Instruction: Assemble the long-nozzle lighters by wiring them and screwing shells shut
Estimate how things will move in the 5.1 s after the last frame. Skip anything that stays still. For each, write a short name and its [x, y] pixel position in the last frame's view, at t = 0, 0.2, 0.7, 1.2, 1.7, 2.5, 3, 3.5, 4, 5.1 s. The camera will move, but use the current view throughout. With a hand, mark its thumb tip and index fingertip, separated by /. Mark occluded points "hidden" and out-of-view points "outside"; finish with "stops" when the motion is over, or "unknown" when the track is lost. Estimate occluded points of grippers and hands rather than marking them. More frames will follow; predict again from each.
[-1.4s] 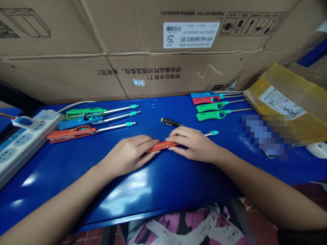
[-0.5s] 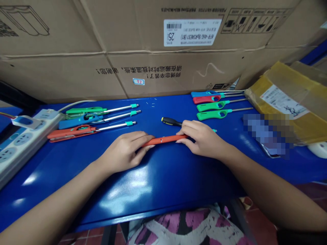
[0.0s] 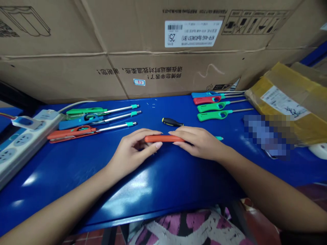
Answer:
orange long-nozzle lighter: [173, 139] [172, 145] [171, 140] [172, 138] [171, 135] [174, 144] [173, 144] [177, 147] [179, 150] [190, 153]
black and yellow screwdriver: [175, 123] [175, 123] [175, 123] [175, 123] [175, 123] [175, 123] [175, 123] [174, 124] [165, 113] [186, 128]
left hand: [160, 143]/[161, 135] [161, 153]/[165, 144] [153, 147]/[159, 141] [152, 146]/[158, 138] [155, 138]/[154, 141] [161, 150]/[162, 141] [160, 141]/[163, 137] [161, 155]/[163, 144] [163, 158]/[164, 144] [151, 132]/[151, 133]
right hand: [175, 144]/[167, 136] [174, 149]/[167, 142] [179, 143]/[172, 140] [182, 141]/[179, 140] [181, 139]/[184, 140] [170, 150]/[169, 143] [174, 144]/[173, 145] [174, 126]/[174, 123] [166, 113]/[166, 118] [195, 119]/[192, 125]

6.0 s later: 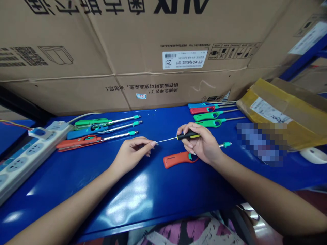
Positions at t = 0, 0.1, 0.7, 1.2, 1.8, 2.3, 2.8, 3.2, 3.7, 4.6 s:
orange long-nozzle lighter: [187, 157] [187, 157] [187, 157] [187, 157] [187, 157] [186, 156] [180, 160] stops
black and yellow screwdriver: [182, 137] [183, 136] [176, 156] [176, 156] [180, 142] [195, 134] [186, 145] [186, 145] [185, 148] [187, 148]
tiny metal screw: [156, 143] [155, 142] [152, 139] [151, 140] [145, 134] [166, 154] [166, 164] [166, 164] [168, 166] hidden
left hand: [157, 144]/[156, 146] [155, 141]/[155, 143] [144, 139]/[148, 135] [144, 139]/[148, 135] [152, 140]/[159, 136] [170, 167]/[172, 155] [174, 171]/[174, 158] [174, 170]/[174, 159] [169, 166]/[174, 160] [172, 165]/[173, 165]
right hand: [190, 126]/[187, 133] [191, 125]/[188, 132] [174, 160]/[167, 163] [173, 161]/[167, 164] [179, 145]/[175, 144] [193, 130]/[193, 120] [176, 150]/[177, 135] [176, 152]/[177, 135] [176, 156]/[176, 139] [179, 155]/[178, 139]

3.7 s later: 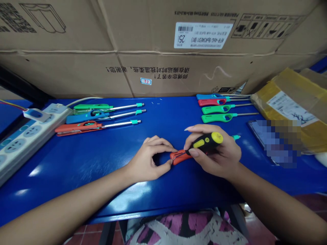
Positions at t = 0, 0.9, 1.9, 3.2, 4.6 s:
orange long-nozzle lighter: [185, 156] [185, 156] [186, 157] [196, 161] [196, 160]
black and yellow screwdriver: [200, 144] [203, 144] [188, 144] [197, 155] [195, 154]
left hand: [173, 159]/[179, 153] [176, 159]/[178, 159] [178, 164]/[180, 157] stops
right hand: [186, 151]/[187, 132] [190, 150]/[191, 132] [183, 154]/[181, 130] [189, 158]/[197, 139] [186, 160]/[186, 137]

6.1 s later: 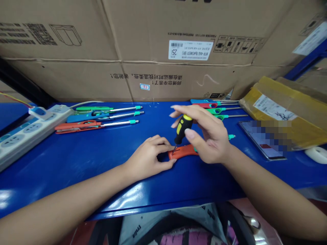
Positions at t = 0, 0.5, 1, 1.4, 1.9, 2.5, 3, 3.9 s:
orange long-nozzle lighter: [190, 150] [191, 149] [183, 153] [186, 151] [189, 150] [189, 150] [182, 153] [183, 152]
black and yellow screwdriver: [181, 131] [178, 130] [180, 136] [185, 133] [183, 134] [177, 135] [178, 135] [178, 139]
right hand: [183, 135]/[173, 113] [189, 126]/[171, 108] [177, 144]/[169, 124] [176, 140]/[172, 112] [184, 137]/[173, 115] [182, 140]/[166, 116] [176, 143]/[171, 128] [176, 145]/[168, 134]

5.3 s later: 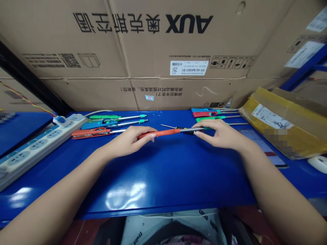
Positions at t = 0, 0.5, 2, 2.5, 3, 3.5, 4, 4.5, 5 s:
orange long-nozzle lighter: [171, 132] [171, 135] [172, 142] [175, 141] [176, 139] [174, 140] [199, 121] [209, 124] [213, 124]
orange long-nozzle lighter: [100, 132] [100, 132] [100, 132] [100, 132] [100, 132] [100, 132] [100, 132] [95, 134] [111, 135]
green long-nozzle lighter: [209, 126] [209, 126] [209, 126] [209, 126] [209, 126] [209, 126] [209, 126] [209, 126] [213, 133]
left hand: [155, 136]/[158, 137] [157, 141]/[155, 140] [165, 146]/[156, 157] [166, 148]/[171, 144] [166, 148]/[168, 136] [169, 146]/[166, 143] [146, 130]/[148, 129] [121, 132]/[124, 129] [135, 137]/[139, 136]
right hand: [196, 133]/[193, 133] [203, 136]/[201, 135] [183, 148]/[181, 148] [179, 149]/[176, 143] [175, 151]/[173, 136] [172, 152]/[171, 141] [197, 126]/[194, 121] [210, 121]/[205, 116] [204, 127]/[213, 124]

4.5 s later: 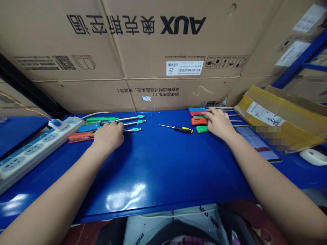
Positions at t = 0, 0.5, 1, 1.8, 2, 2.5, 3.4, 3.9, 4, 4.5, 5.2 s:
orange long-nozzle lighter: [93, 136] [110, 136] [127, 136] [173, 155] [172, 152] [173, 151] stops
green long-nozzle lighter: [205, 129] [209, 131] [210, 131] [217, 128] stops
left hand: [119, 133]/[122, 131] [134, 138]/[137, 136] [135, 140]/[144, 131] [166, 160]/[171, 145] [164, 159]/[165, 144] [165, 159]/[168, 149] [166, 157]/[165, 151] [167, 152]/[167, 148] [166, 152]/[167, 147] [161, 144]/[164, 139] [164, 158]/[165, 151]
right hand: [207, 119]/[202, 115] [201, 126]/[210, 122] [212, 127]/[211, 126] [180, 169]/[181, 154] [183, 158]/[190, 154] [179, 159]/[176, 143] [180, 156]/[181, 151] [181, 154]/[175, 145] [182, 153]/[174, 142] [181, 143]/[177, 144] [185, 154]/[186, 148]

